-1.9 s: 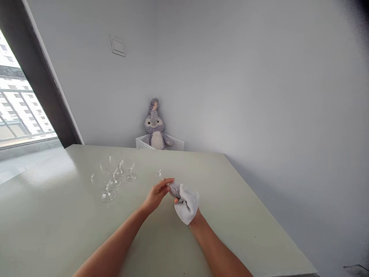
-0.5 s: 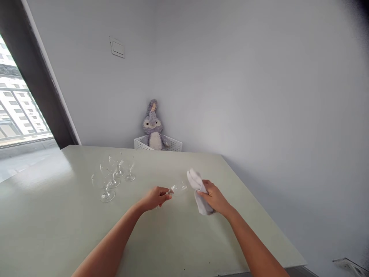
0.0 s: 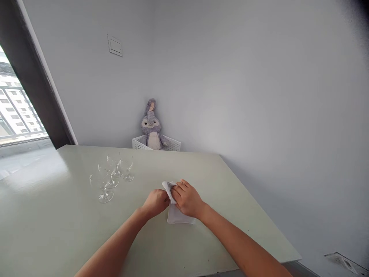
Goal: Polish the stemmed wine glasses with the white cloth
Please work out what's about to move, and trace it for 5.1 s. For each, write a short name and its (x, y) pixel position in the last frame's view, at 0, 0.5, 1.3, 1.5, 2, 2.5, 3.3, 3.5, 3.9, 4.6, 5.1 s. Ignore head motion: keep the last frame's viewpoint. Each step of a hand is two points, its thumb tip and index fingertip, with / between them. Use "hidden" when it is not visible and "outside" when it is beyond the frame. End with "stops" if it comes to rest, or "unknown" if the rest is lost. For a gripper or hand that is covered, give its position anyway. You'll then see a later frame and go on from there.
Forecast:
white cloth: (177, 208) (175, 206) (172, 203) (172, 205) (167, 207) (168, 201) (159, 218) (159, 218) (159, 218) (161, 215) (175, 200)
clear stemmed wine glass: (174, 195) (174, 185) (182, 182) (179, 179) (161, 189) (160, 183) (171, 184) (194, 166) (202, 164) stops
left hand: (165, 199)/(166, 204) (170, 191)/(171, 181) (174, 193)/(174, 182) (170, 185)/(169, 176) (166, 182)/(162, 178) (164, 180)/(157, 172) (175, 193)/(165, 173) (169, 187)/(163, 173) (161, 182)/(160, 176) (175, 196)/(176, 195) (129, 175)/(118, 171)

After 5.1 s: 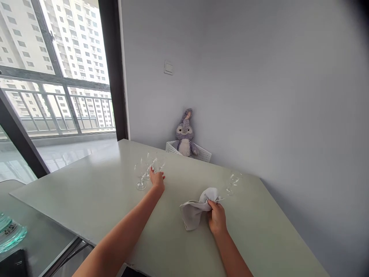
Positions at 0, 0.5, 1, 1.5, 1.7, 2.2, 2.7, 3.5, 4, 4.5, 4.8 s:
white cloth: (198, 209) (218, 214) (194, 209) (204, 218) (199, 216) (203, 219) (215, 252) (209, 253) (206, 265) (208, 268) (213, 266)
clear stemmed wine glass: (159, 169) (183, 173) (191, 187) (205, 199) (203, 203) (207, 200) (215, 220) (208, 235) (209, 237) (210, 229) (212, 225)
left hand: (161, 172)/(153, 166) (183, 178)/(181, 168) (190, 196)/(195, 184) (198, 201)/(199, 192) (198, 203)/(191, 203) (196, 200)/(201, 192) (203, 224)/(204, 213) (193, 232)/(200, 227) (196, 234)/(198, 227) (196, 225)/(200, 217) (197, 225)/(202, 217)
right hand: (208, 200)/(210, 202) (224, 195)/(223, 196) (194, 207)/(192, 196) (209, 198)/(204, 197) (203, 216)/(198, 204) (213, 201)/(202, 200) (215, 230)/(214, 234) (208, 255)/(211, 243) (208, 254)/(209, 244) (210, 245)/(209, 244) (214, 239)/(210, 238)

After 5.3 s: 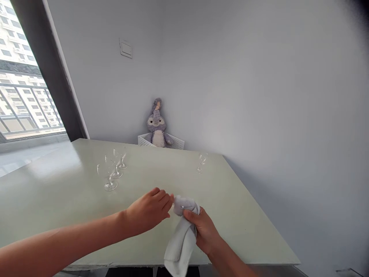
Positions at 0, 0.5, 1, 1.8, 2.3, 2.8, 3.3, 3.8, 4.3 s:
white cloth: (182, 238) (198, 200) (180, 199) (176, 178) (167, 191) (174, 188) (166, 187) (159, 214) (159, 214)
clear stemmed wine glass: (183, 205) (170, 198) (176, 200) (171, 178) (166, 179) (160, 176) (155, 174) (158, 175) (187, 168)
left hand: (170, 210)/(173, 201) (165, 200)/(161, 209) (167, 206)/(162, 212) (169, 184)/(171, 172) (168, 176)/(170, 172) (163, 172)/(163, 172) (157, 171)/(153, 169) (166, 180)/(153, 169) (170, 183)/(164, 170)
right hand: (183, 214)/(180, 214) (201, 205)/(198, 196) (176, 208)/(168, 196) (181, 175)/(171, 172) (171, 182)/(166, 185) (175, 180)/(174, 183) (168, 187)/(169, 176) (169, 186)/(172, 177) (182, 169)/(182, 170)

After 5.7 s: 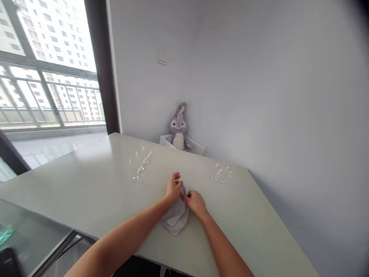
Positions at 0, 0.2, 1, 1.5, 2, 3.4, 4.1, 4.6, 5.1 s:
white cloth: (176, 214) (182, 204) (191, 212) (185, 199) (197, 191) (190, 191) (190, 189) (190, 186) (196, 191)
clear stemmed wine glass: (141, 163) (141, 163) (143, 167) (185, 177) (180, 178) (187, 182) (184, 184) (182, 184) (190, 182)
left hand: (181, 181)/(179, 175) (165, 176)/(163, 172) (141, 166)/(143, 167) (192, 179)/(192, 175) (180, 173)/(180, 172) (189, 184)/(190, 175) (185, 180)/(189, 179) (185, 178)/(188, 178) (189, 183)/(191, 176)
right hand: (183, 194)/(189, 202) (190, 191)/(193, 196) (198, 187)/(197, 189) (188, 193)/(185, 186) (199, 188)/(198, 180) (194, 187)/(191, 184) (184, 198)/(184, 186) (189, 195)/(188, 185) (200, 185)/(194, 185)

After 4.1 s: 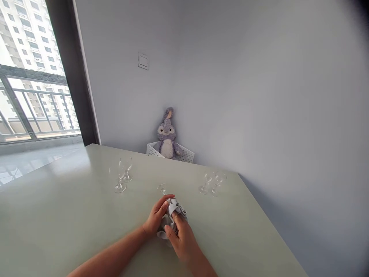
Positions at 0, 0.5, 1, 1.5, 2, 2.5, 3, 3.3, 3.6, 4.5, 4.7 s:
white cloth: (173, 216) (174, 211) (179, 219) (170, 229) (172, 229) (172, 227) (172, 230) (175, 226) (172, 221) (172, 228) (174, 221)
right hand: (167, 228)/(168, 209) (174, 221)/(173, 207) (187, 206)/(180, 206) (177, 214)/(173, 207) (177, 214)/(174, 207) (176, 216)/(174, 208) (173, 219)/(174, 207) (183, 209)/(178, 207) (169, 222)/(170, 210) (176, 216)/(175, 207) (170, 221)/(172, 210)

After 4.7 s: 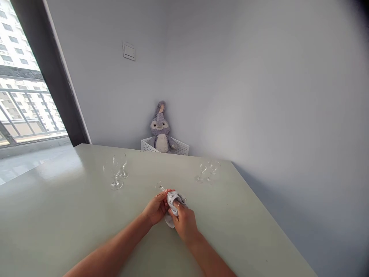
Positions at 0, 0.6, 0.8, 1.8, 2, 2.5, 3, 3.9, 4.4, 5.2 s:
white cloth: (173, 209) (196, 228) (205, 232) (176, 191) (172, 189) (171, 201) (169, 204) (154, 225) stops
clear stemmed wine glass: (171, 198) (187, 207) (192, 229) (174, 191) (167, 190) (165, 194) (160, 189) (177, 194) (191, 171) (190, 172)
left hand: (169, 190)/(174, 192) (183, 214)/(179, 214) (185, 228)/(189, 243) (170, 197)/(172, 190) (164, 196)/(168, 184) (168, 188)/(169, 187) (163, 189)/(159, 182) (179, 213)/(171, 187) (169, 195)/(168, 184) (153, 187)/(154, 182)
right hand: (170, 209)/(170, 200) (191, 221)/(186, 215) (212, 235)/(201, 234) (184, 183)/(176, 187) (173, 190)/(169, 192) (173, 196)/(171, 199) (171, 195)/(169, 196) (177, 193)/(174, 194) (187, 175)/(187, 174) (174, 195)/(173, 197)

